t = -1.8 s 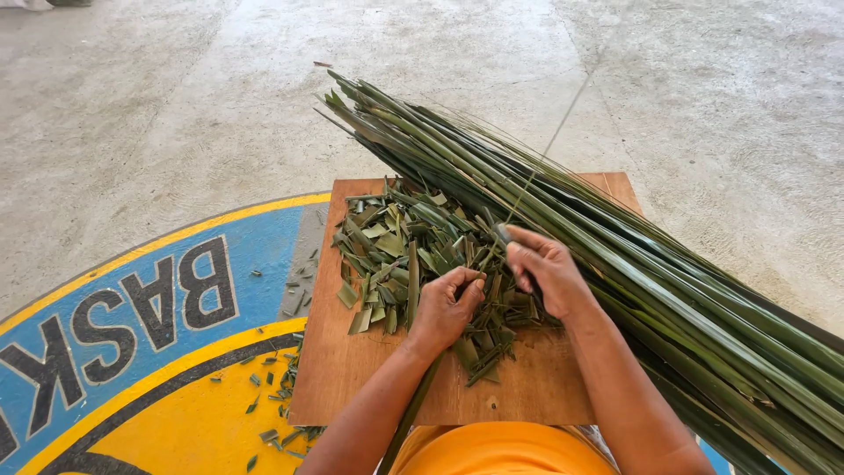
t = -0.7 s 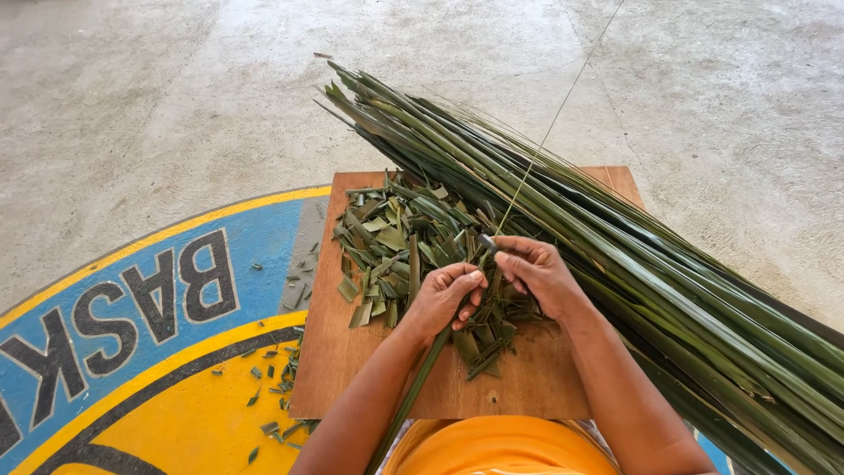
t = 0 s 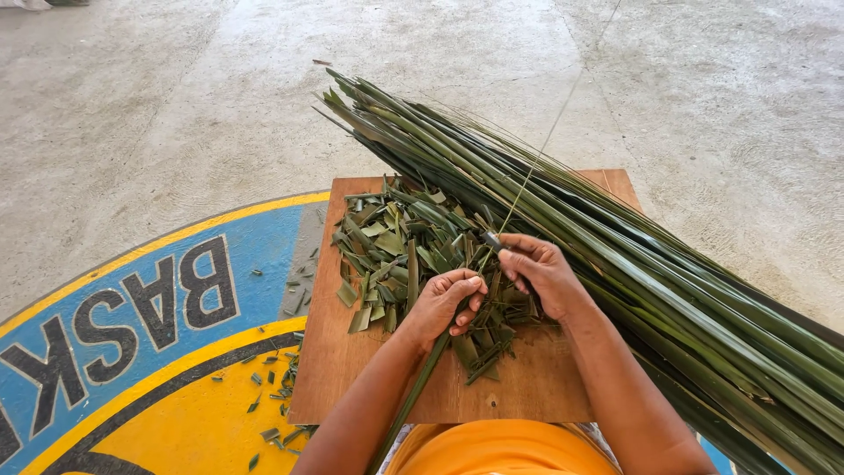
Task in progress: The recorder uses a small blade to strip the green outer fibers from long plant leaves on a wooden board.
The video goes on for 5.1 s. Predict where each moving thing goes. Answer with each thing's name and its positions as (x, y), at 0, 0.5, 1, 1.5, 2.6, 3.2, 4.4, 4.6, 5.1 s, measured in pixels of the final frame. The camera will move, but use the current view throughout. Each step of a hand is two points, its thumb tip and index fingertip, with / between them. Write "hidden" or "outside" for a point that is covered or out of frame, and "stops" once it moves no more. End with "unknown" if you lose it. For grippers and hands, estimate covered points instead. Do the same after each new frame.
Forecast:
long green palm leaf with thin midrib: (484, 259) (483, 260) (479, 261) (502, 263) (480, 255) (493, 258) (486, 248) stops
small knife with dark handle: (502, 252) (496, 252) (490, 261) (537, 247) (520, 261) (519, 249) (514, 256) stops
left hand: (476, 278)/(482, 291) (478, 276)/(487, 276) (481, 283)/(476, 258) (493, 295)/(495, 270) (473, 273)/(478, 273) (475, 273)/(491, 282) (476, 280)/(481, 263) (477, 279)/(479, 255) (478, 280)/(465, 258)
right hand: (502, 257)/(493, 242) (498, 257)/(489, 245) (490, 264)/(479, 247) (526, 233)/(519, 222) (510, 243)/(492, 239) (502, 252)/(488, 249) (486, 261)/(481, 250) stops

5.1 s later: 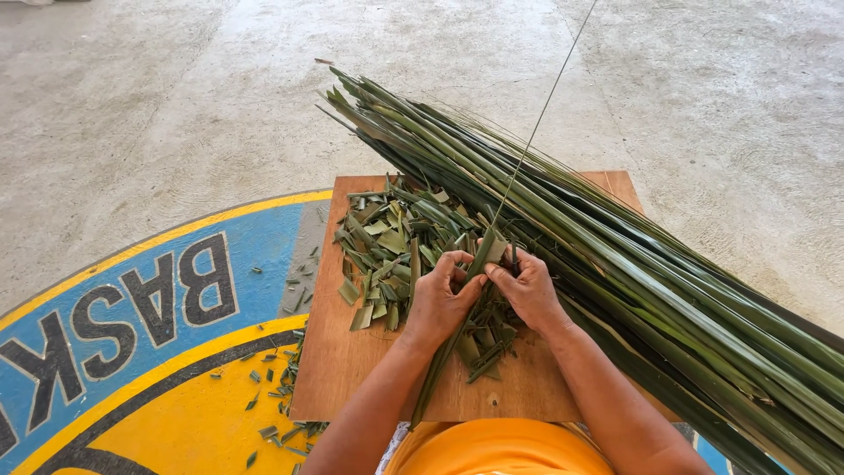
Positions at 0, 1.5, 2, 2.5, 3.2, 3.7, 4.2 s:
long green palm leaf with thin midrib: (485, 245) (473, 239) (478, 244) (466, 244) (449, 235) (455, 240) (472, 245)
small knife with dark handle: (514, 260) (506, 291) (515, 282) (523, 273) (507, 280) (510, 290) (513, 302)
left hand: (482, 279)/(469, 258) (472, 271)/(468, 254) (477, 275)/(474, 261) (471, 271)/(459, 263) (462, 267)/(457, 259) (462, 264)/(450, 255) (474, 273)/(462, 261)
right hand: (488, 266)/(481, 248) (495, 266)/(476, 247) (493, 262)/(489, 226) (514, 245)/(506, 219) (498, 262)/(482, 240) (487, 262)/(495, 225) (493, 269)/(477, 265)

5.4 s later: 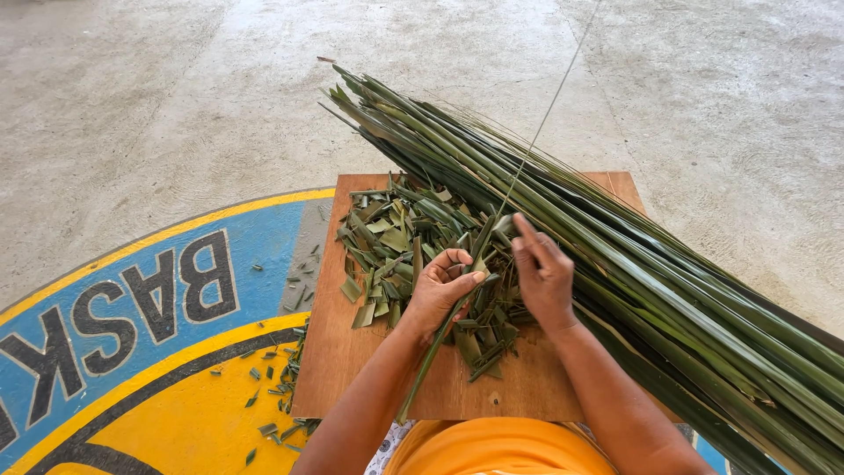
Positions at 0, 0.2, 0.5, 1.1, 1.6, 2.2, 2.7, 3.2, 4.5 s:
long green palm leaf with thin midrib: (484, 243) (483, 239) (490, 262) (497, 246) (485, 245) (482, 246) (475, 259) stops
small knife with dark handle: (524, 276) (525, 272) (521, 291) (503, 279) (510, 290) hidden hidden (517, 309) (543, 264)
left hand: (479, 275)/(469, 264) (467, 267)/(464, 261) (458, 272)/(479, 264) (481, 278)/(475, 279) (477, 276)/(466, 273) (471, 273)/(454, 273) (471, 273)/(453, 273) (471, 273)/(458, 270) (472, 276)/(464, 266)
right hand: (510, 245)/(510, 220) (518, 249)/(505, 222) (519, 272)/(487, 249) (496, 268)/(489, 259) (500, 263)/(484, 247) (495, 265)/(486, 243) (511, 249)/(507, 221) (495, 273)/(477, 263) (536, 236)/(525, 210)

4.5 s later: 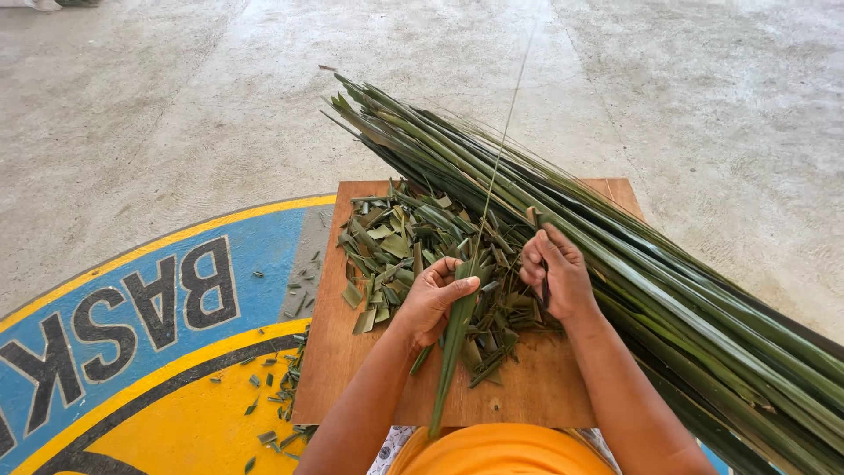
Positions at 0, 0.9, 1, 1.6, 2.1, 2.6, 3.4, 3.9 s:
small knife with dark handle: (543, 268) (513, 297) (512, 293) (511, 266) (517, 277) (519, 310) hidden hidden
left hand: (473, 280)/(464, 270) (481, 283)/(467, 273) (480, 283)/(469, 275) (492, 292)/(477, 275) (480, 286)/(479, 275) (476, 279)/(462, 270) (468, 276)/(469, 266) (477, 280)/(468, 270)
right hand: (536, 240)/(525, 215) (496, 272)/(476, 256) (499, 271)/(478, 256) (492, 272)/(493, 277) (509, 256)/(490, 255) (494, 283)/(473, 267) (491, 285)/(473, 249) (536, 242)/(537, 217)

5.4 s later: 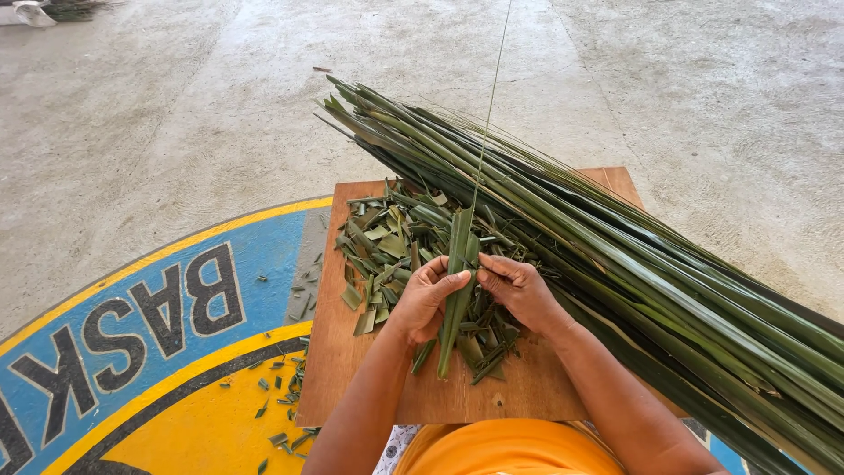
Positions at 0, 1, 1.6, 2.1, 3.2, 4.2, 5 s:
long green palm leaf with thin midrib: (463, 237) (452, 230) (456, 227) (454, 228) (473, 228) (499, 237) (497, 241)
small knife with dark handle: hidden (503, 303) (506, 305) hidden (508, 251) (515, 250) (525, 243)
left hand: (465, 273)/(462, 267) (462, 265)/(454, 253) (465, 272)/(465, 259) (467, 275)/(463, 261) (461, 277)/(460, 265) (473, 291)/(476, 270) (474, 291)/(472, 278)
right hand: (481, 276)/(474, 250) (481, 274)/(466, 261) (488, 271)/(473, 247) (485, 275)/(473, 256) (512, 247)/(495, 230) (514, 250)/(502, 224) (541, 234)/(545, 205)

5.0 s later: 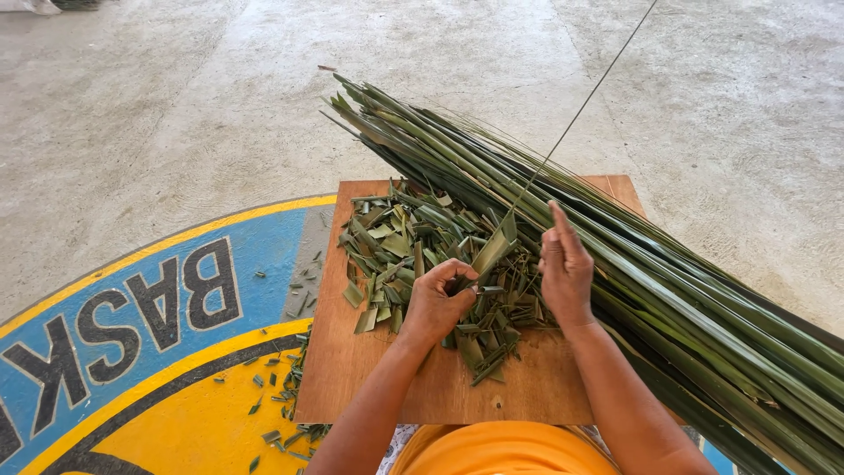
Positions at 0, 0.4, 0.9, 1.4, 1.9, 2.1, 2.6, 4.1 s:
long green palm leaf with thin midrib: (500, 243) (504, 243) (476, 238) (489, 238) (490, 246) (472, 243) (472, 243) (483, 247)
small knife with dark handle: (528, 245) (533, 242) (513, 259) (522, 250) (531, 242) (534, 239) (503, 305) hidden
left hand: (475, 291)/(474, 279) (472, 289)/(474, 277) (460, 282)/(462, 266) (476, 285)/(474, 277) (481, 289)/(475, 281) (471, 282)/(468, 276) (470, 279)/(466, 265) (476, 285)/(468, 280)
right hand: (544, 237)/(548, 208) (515, 244)/(512, 228) (517, 246)/(500, 230) (499, 262)/(488, 254) (516, 250)/(514, 219) (529, 241)/(531, 207) (488, 271)/(471, 261) (491, 264)/(500, 222)

